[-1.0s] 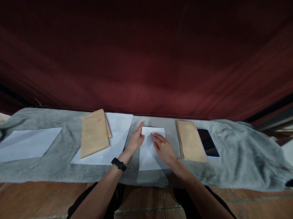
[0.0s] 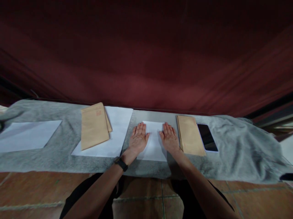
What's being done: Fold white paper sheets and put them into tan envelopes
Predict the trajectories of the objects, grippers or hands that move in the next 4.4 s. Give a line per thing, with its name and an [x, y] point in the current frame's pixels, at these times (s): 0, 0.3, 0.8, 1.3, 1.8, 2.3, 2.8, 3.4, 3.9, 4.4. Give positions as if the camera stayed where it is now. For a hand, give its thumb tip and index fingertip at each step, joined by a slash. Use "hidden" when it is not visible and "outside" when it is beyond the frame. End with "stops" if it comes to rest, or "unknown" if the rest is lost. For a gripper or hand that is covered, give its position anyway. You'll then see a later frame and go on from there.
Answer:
folded white paper sheet: [153, 141] [154, 141] [153, 140] [153, 141] [153, 141] [154, 136] [154, 132] stops
left hand: [148, 134]/[145, 125] [148, 139]/[147, 129] [149, 150]/[148, 138] [135, 150]/[147, 144] [134, 151]/[147, 145] [139, 141]/[146, 140] [142, 137]/[141, 140] [142, 135]/[141, 125] [143, 135]/[141, 125] [142, 135]/[143, 129]
right hand: [161, 133]/[164, 125] [160, 137]/[162, 127] [158, 150]/[160, 138] [166, 147]/[164, 139] [171, 153]/[163, 140] [170, 149]/[163, 140] [166, 139]/[165, 140] [165, 137]/[166, 138] [165, 138]/[165, 139] [165, 137]/[166, 135]

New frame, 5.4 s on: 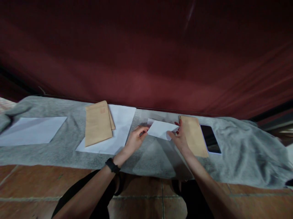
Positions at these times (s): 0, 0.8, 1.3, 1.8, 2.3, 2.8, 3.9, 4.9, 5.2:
folded white paper sheet: [162, 130] [155, 129] [155, 133] [156, 135] stops
left hand: [146, 133]/[150, 130] [142, 124]/[138, 123] unknown
right hand: [169, 131]/[176, 120] [172, 129]/[174, 130] [169, 141]/[170, 142] [172, 144]/[173, 148] [166, 136]/[164, 131] [159, 137]/[159, 128] [162, 132]/[166, 124] [167, 135]/[170, 128] [170, 134]/[171, 131]

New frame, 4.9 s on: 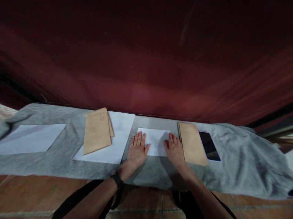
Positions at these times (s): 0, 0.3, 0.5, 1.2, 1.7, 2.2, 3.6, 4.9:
folded white paper sheet: [154, 142] [154, 143] [155, 143] [161, 140] [155, 153] [155, 150] stops
left hand: [148, 145]/[144, 135] [148, 145]/[144, 135] [148, 146]/[144, 135] [141, 131]/[146, 132] [144, 146]/[146, 136] [142, 148]/[145, 140] [151, 143]/[147, 134] [157, 145]/[155, 136]
right hand: [166, 143]/[170, 135] [169, 141]/[171, 138] [168, 141]/[168, 141] [162, 156]/[154, 150] [159, 152]/[155, 146] [160, 144]/[159, 137] [161, 145]/[163, 135] [157, 154]/[156, 143]

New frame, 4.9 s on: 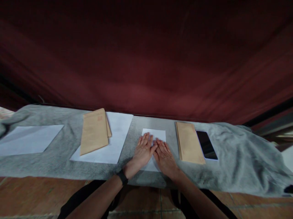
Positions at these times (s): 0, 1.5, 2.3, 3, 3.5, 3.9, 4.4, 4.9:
folded white paper sheet: [153, 150] [153, 150] [153, 149] [154, 140] stops
left hand: [154, 145]/[153, 136] [150, 170]/[151, 152] [138, 165]/[148, 156] [142, 144]/[142, 146] [142, 141]/[142, 131] [142, 141]/[143, 132] [142, 141]/[145, 136] [143, 141]/[146, 136]
right hand: [155, 153]/[153, 143] [157, 161]/[158, 148] [169, 160]/[161, 150] [165, 148]/[163, 149] [165, 144]/[166, 140] [165, 145]/[166, 137] [157, 146]/[156, 137] [156, 145]/[158, 136]

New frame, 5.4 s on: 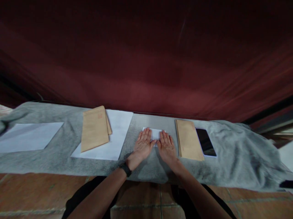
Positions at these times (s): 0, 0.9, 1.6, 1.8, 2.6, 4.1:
left hand: [154, 141]/[151, 131] [156, 148]/[158, 137] [158, 154]/[156, 141] [158, 155]/[155, 140] [151, 147]/[148, 137] [154, 143]/[150, 132]
right hand: [159, 143]/[160, 134] [155, 143]/[155, 134] [158, 149]/[160, 137] [161, 149]/[162, 137] [161, 146]/[163, 135] [159, 145]/[161, 134]

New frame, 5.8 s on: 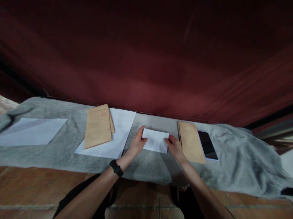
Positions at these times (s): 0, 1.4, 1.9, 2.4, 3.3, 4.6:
right hand: [165, 139]/[164, 140] [157, 149]/[156, 138] [160, 149]/[163, 137] [160, 149]/[164, 138] [155, 150]/[156, 139] [158, 149]/[163, 140]

